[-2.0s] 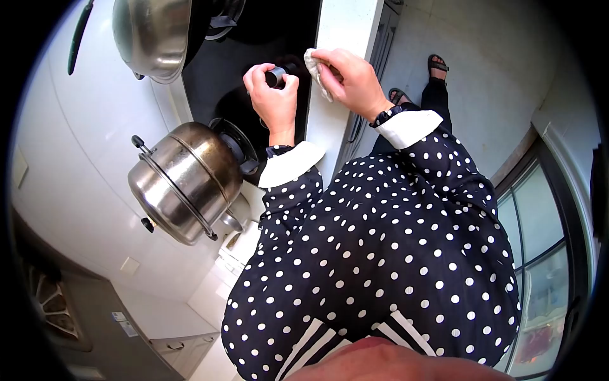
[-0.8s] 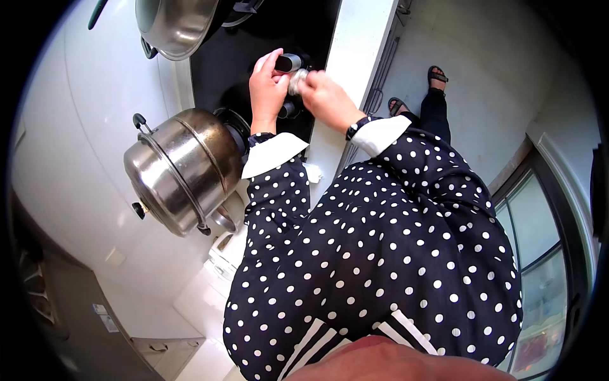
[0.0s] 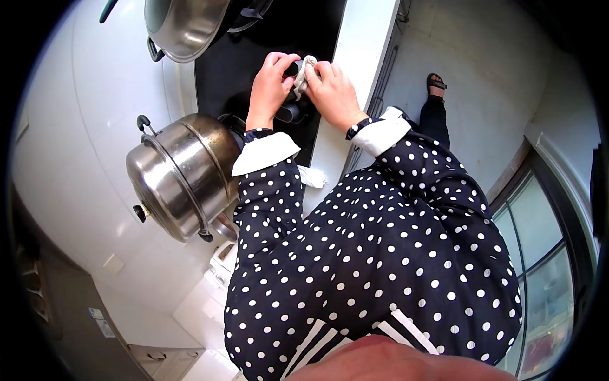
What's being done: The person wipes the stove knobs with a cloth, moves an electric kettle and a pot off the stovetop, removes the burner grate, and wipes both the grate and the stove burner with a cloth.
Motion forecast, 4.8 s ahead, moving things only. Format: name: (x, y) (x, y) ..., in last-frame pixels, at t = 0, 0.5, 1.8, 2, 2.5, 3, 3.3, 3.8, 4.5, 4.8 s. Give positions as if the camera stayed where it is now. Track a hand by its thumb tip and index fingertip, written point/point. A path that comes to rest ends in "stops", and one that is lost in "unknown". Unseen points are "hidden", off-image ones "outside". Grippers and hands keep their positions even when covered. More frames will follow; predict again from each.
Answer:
crumpled soiled beige wiping cloth: (304, 76) (291, 42) (285, 106) (297, 54) (304, 95) (303, 13) (338, 107) (296, 96) (275, 77) (301, 82)
left hand: (289, 76)/(297, 58) (297, 75)/(294, 56) (298, 76)/(298, 56) (297, 79)/(292, 57) (281, 115)/(267, 101) (307, 117)/(296, 107) (330, 106)/(324, 100) (299, 94)/(287, 102) (280, 83)/(268, 79) (309, 87)/(285, 89)
right hand: (312, 83)/(307, 67) (300, 52)/(297, 43) (301, 113)/(297, 108) (307, 51)/(301, 49) (327, 98)/(311, 97) (312, 10)/(304, 13) (334, 95)/(328, 94) (282, 67)/(271, 66) (283, 66)/(283, 66) (280, 71)/(279, 72)

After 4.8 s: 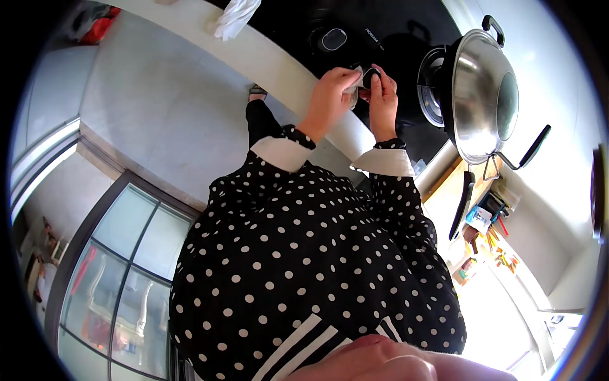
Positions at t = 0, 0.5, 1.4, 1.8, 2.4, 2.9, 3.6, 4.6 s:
crumpled soiled beige wiping cloth: (355, 90) (353, 93) (365, 104) (386, 109) (376, 95) (388, 53) (351, 34) (334, 66)
clean white wipe: (236, 17) (236, 17) (236, 17) (236, 17) (236, 17) (236, 17) (246, 7) hidden
left hand: (344, 89)/(360, 72) (344, 100)/(358, 86) (365, 120)/(366, 100) (363, 107)/(361, 88) (370, 87)/(365, 69) (372, 90)/(367, 68) (255, 20)/(254, 1) (264, 15)/outside
right hand: (375, 75)/(372, 66) (374, 76)/(371, 67) (372, 77)/(372, 66) (399, 100)/(402, 92) (383, 96)/(382, 77) (399, 57)/(399, 40) (352, 41)/(352, 39) (346, 65)/(350, 60)

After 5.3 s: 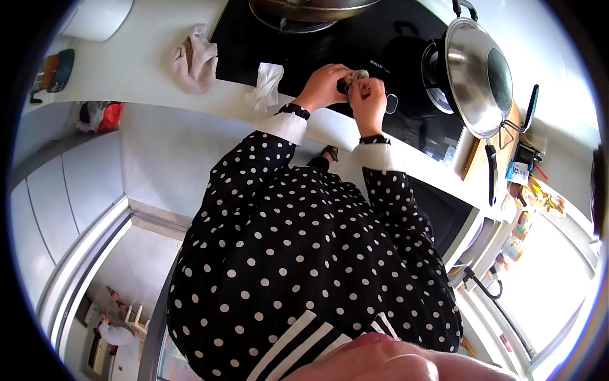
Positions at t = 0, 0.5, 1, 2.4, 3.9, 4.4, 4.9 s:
crumpled soiled beige wiping cloth: (357, 77) (354, 80) (350, 80) (338, 125) (348, 77) (343, 82) (346, 83)
left hand: (348, 96)/(354, 77) (349, 95)/(352, 77) (352, 93)/(352, 76) (340, 99)/(338, 70) (344, 75)/(345, 72) (343, 82)/(343, 79) (341, 83)/(342, 74)
right hand: (356, 84)/(359, 84) (353, 84)/(356, 84) (350, 85)/(355, 85) (345, 121)/(343, 111) (355, 95)/(352, 87) (347, 99)/(355, 81) (343, 96)/(353, 75)

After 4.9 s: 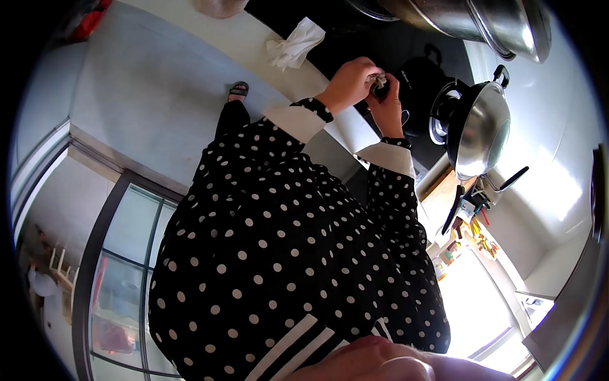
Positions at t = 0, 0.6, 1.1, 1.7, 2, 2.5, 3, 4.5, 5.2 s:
crumpled soiled beige wiping cloth: (378, 82) (379, 81) (376, 86) (383, 80) (384, 78) (360, 114) (381, 117) (364, 117) (377, 111)
left hand: (373, 80)/(379, 72) (373, 78)/(377, 73) (372, 84)/(376, 78) (376, 82)/(378, 75) (377, 77)/(380, 72) (359, 98)/(365, 100) (373, 101)/(397, 78) (366, 95)/(389, 80) (375, 94)/(388, 104)
right hand: (364, 91)/(383, 76) (364, 90)/(382, 76) (365, 90)/(383, 75) (369, 91)/(386, 77) (367, 89)/(385, 76) (370, 121)/(390, 103) (370, 124)/(387, 116) (360, 125)/(363, 119) (366, 117)/(372, 114)

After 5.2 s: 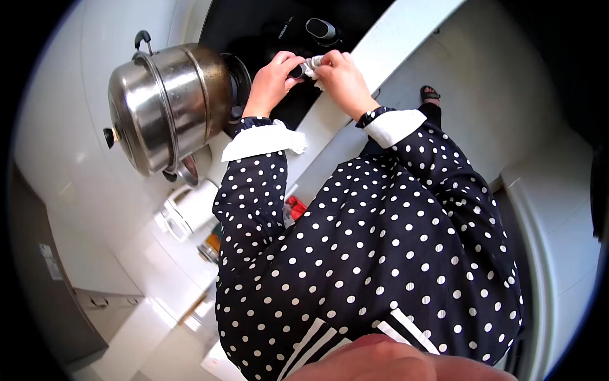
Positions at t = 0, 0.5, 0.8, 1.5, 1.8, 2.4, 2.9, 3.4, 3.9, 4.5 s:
crumpled soiled beige wiping cloth: (313, 69) (293, 89) (303, 83) (307, 62) (304, 64) (307, 77) (305, 68) (307, 67) (301, 82) (303, 44)
right hand: (324, 78)/(320, 71) (290, 114)/(290, 107) (307, 94)/(315, 81) (316, 62)/(315, 59) (309, 75)/(319, 59) (319, 83)/(323, 74) (312, 81)/(313, 73) (309, 85)/(313, 76) (312, 89)/(314, 81) (307, 52)/(309, 50)

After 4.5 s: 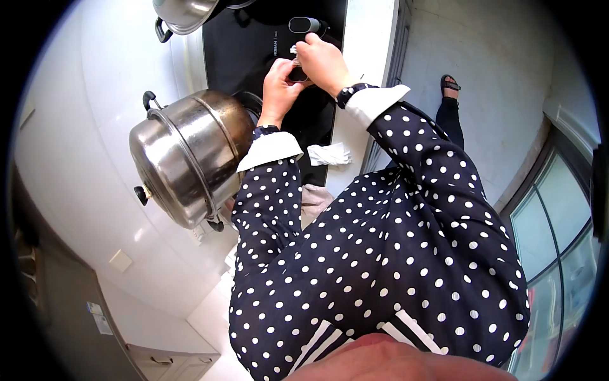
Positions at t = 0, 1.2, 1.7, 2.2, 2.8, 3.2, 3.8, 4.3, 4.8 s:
crumpled soiled beige wiping cloth: (296, 52) (288, 139) (293, 144) stops
clean white wipe: (329, 154) (329, 154) (332, 65) (346, 34) (308, 37) (291, 41) (341, 40) (314, 59) (274, 83)
left hand: (310, 81)/(304, 62) (282, 104)/(267, 80) (286, 153)/(275, 140) (310, 45)/(276, 35) (309, 36)/(291, 28) (307, 34)/(286, 27) (309, 37)/(286, 28) (288, 127)/(276, 122) (304, 155)/(290, 157)
right hand: (301, 54)/(302, 52) (298, 154)/(290, 142) (326, 85)/(326, 81) (340, 28)/(332, 24) (300, 29)/(291, 31) (289, 29)/(280, 31) (342, 39)/(331, 33) (317, 64)/(292, 51) (285, 94)/(265, 87)

